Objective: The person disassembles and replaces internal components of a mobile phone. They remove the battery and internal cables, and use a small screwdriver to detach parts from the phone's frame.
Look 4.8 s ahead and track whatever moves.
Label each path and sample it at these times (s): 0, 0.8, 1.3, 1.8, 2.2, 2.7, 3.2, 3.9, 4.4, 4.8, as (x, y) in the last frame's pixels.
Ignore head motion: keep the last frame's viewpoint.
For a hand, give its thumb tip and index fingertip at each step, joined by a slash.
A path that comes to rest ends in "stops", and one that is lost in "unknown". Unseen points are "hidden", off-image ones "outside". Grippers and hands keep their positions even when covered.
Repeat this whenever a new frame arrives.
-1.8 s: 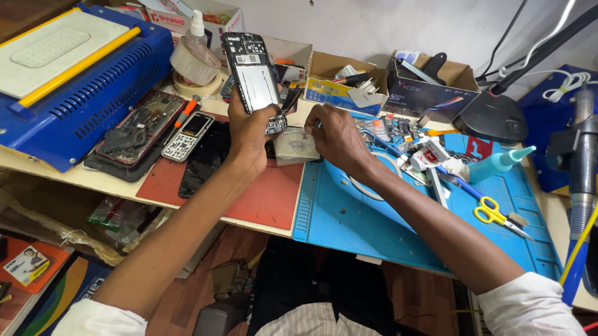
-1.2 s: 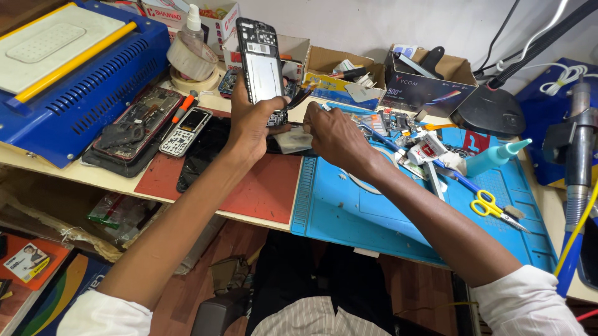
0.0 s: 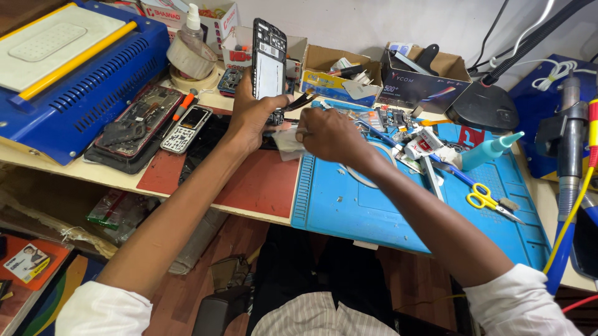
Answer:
black phone frame with flex cables: (269, 71) (275, 72) (334, 94) (358, 98) (362, 92) (371, 92) (380, 111) (393, 118) stops
translucent plastic battery liner sheet: (289, 142) (312, 129) (383, 92) (399, 86) (412, 93) (415, 104) (427, 105) (408, 112) (398, 120) (393, 124)
left hand: (290, 99)/(273, 71) (288, 107)/(277, 80) (342, 135)/(341, 96) (370, 124)/(366, 93) (388, 129)/(386, 108) (395, 126)/(393, 109) (393, 134)/(384, 103) (397, 151)/(391, 97) (394, 135)/(389, 92) (388, 119)/(391, 92)
right hand: (299, 134)/(305, 129) (336, 123)/(334, 129) (398, 109)/(399, 98) (410, 105)/(411, 91) (416, 117)/(427, 96) (425, 115)/(424, 116) (431, 113)/(429, 112) (418, 124)/(414, 126) (409, 131)/(409, 131) (406, 133)/(405, 133)

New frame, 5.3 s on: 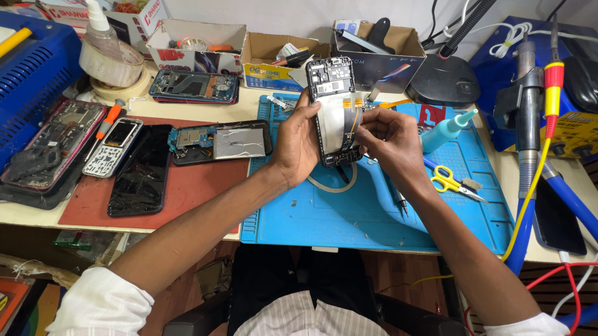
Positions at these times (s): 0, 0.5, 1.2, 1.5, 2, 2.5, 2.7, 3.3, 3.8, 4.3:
translucent plastic battery liner sheet: (338, 121) (337, 121) (333, 122) (333, 122) (332, 122) (333, 122) (333, 122) (331, 121) (335, 131) (335, 133)
left hand: (315, 104)/(328, 81) (310, 98)/(327, 78) (325, 111)/(325, 83) (327, 121)/(324, 82) (325, 125)/(322, 83) (326, 125)/(322, 81) (326, 124)/(321, 82) (326, 121)/(318, 82) (328, 129)/(327, 87) (329, 123)/(327, 89)
right hand: (353, 130)/(353, 127) (352, 131)/(353, 126) (350, 131)/(351, 125) (350, 131)/(350, 124) (349, 132)/(351, 125) (348, 131)/(350, 127) (347, 130)/(349, 125) (349, 131)/(368, 121) (347, 127)/(372, 100) (355, 125)/(367, 91)

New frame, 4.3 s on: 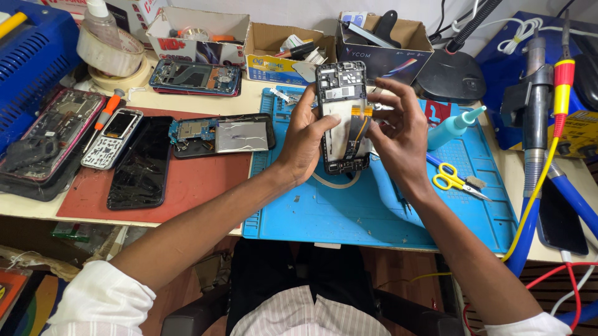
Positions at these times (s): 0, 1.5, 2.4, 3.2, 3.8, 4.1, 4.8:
black phone frame with flex cables: (343, 117) (315, 99) (314, 96) (323, 96) (319, 101) (318, 101) (325, 106)
translucent plastic battery liner sheet: (343, 129) (323, 111) (325, 109) (330, 106) (327, 110) (326, 110) (332, 114)
left hand: (338, 118)/(336, 83) (321, 91)/(297, 69) (332, 112)/(323, 91) (338, 119)/(319, 86) (332, 112)/(330, 103) (334, 111)/(332, 104) (335, 123)/(335, 111)
right hand: (364, 120)/(378, 86) (345, 129)/(342, 115) (354, 123)/(350, 108) (355, 120)/(362, 104) (358, 118)/(354, 105) (361, 117)/(355, 106) (359, 118)/(359, 111)

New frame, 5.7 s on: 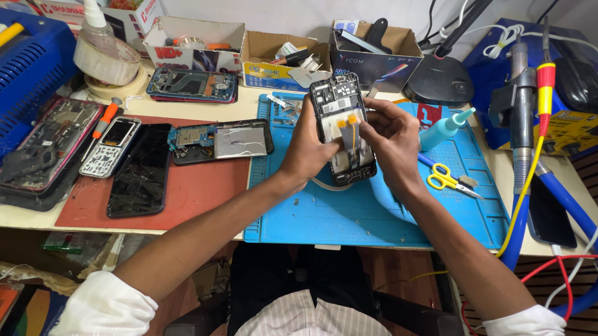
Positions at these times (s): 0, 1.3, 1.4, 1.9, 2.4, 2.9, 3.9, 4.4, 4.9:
black phone frame with flex cables: (343, 128) (320, 99) (319, 98) (345, 85) (360, 84) (363, 114) (365, 131) (370, 118) (364, 105)
translucent plastic battery liner sheet: (345, 138) (326, 111) (327, 110) (345, 101) (352, 98) (354, 112) (358, 133) (363, 123) (359, 117)
left hand: (352, 138)/(333, 94) (315, 100)/(303, 78) (321, 105)/(310, 77) (339, 127)/(323, 92) (334, 114)/(341, 92) (339, 129)/(340, 107) (334, 123)/(349, 108) (344, 127)/(348, 95) (352, 137)/(345, 99)
right hand: (357, 123)/(359, 100) (338, 145)/(361, 141) (335, 144)/(359, 117) (347, 137)/(350, 117) (340, 141)/(348, 112) (352, 140)/(344, 123) (366, 124)/(370, 106) (392, 100)/(404, 74) (388, 99)/(424, 65)

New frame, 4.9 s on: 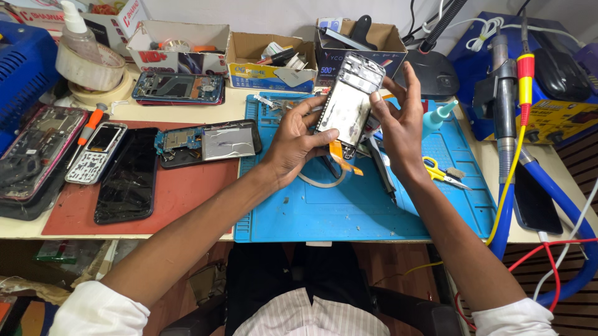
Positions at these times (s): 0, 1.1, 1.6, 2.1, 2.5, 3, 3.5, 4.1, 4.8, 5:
black phone frame with flex cables: (349, 103) (205, 74) (155, 108) (168, 102) (205, 90) (313, 101) (317, 100) stops
translucent plastic battery liner sheet: (345, 114) (205, 81) (155, 112) (167, 105) (204, 98) (306, 105) (310, 102) (321, 112) stops
silver phone battery with blue sticker: (228, 144) (228, 144) (232, 153) (246, 121) (284, 102) (341, 99) (344, 95) (373, 92) stops
left hand: (339, 134)/(331, 97) (211, 114)/(180, 46) (165, 143)/(124, 77) (175, 138)/(141, 79) (212, 124)/(200, 60) (328, 126)/(320, 114) (329, 117)/(328, 114) (340, 143)/(334, 93) (338, 138)/(323, 98) (343, 147)/(325, 87)
right hand: (373, 95)/(407, 61) (258, 168)/(244, 126) (250, 175)/(236, 128) (262, 115)/(259, 120) (293, 107)/(286, 102) (338, 104)/(336, 93) (347, 111)/(345, 85) (381, 94)/(386, 69) (386, 82)/(353, 82) (370, 96)/(375, 88)

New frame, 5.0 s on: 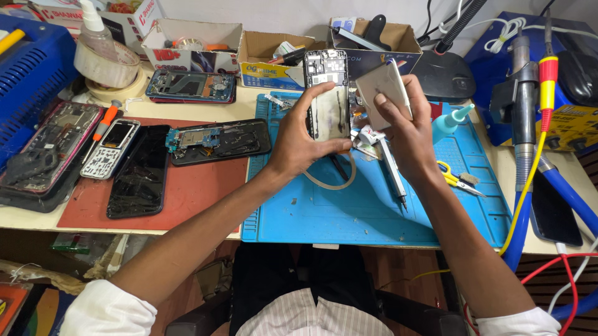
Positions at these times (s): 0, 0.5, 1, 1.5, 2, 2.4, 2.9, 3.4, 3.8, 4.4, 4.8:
translucent plastic battery liner sheet: (330, 115) (328, 119) (329, 116) (317, 108) (319, 112) (320, 115) (321, 118) (322, 116) (322, 116) hidden hidden
silver phone battery with blue sticker: (384, 95) (357, 109) (352, 112) (333, 108) (335, 111) (332, 109) (333, 112) (343, 106) (337, 111) stops
left hand: (351, 148)/(334, 87) (355, 151)/(334, 84) (332, 122)/(333, 103) (326, 115)/(321, 92) (316, 106)/(315, 101) (318, 105)/(317, 98) (319, 109)/(318, 97) (315, 107)/(313, 94) (318, 112)/(315, 95) (324, 111)/(312, 72) (326, 112)/(312, 72)
right hand: (380, 96)/(384, 88) (349, 115)/(365, 106) (348, 116)/(359, 108) (329, 129)/(338, 102) (328, 132)/(340, 104) (323, 135)/(338, 102) (336, 130)/(340, 105) (354, 120)/(360, 98) (345, 123)/(349, 100) (324, 133)/(336, 103) (324, 130)/(340, 102)

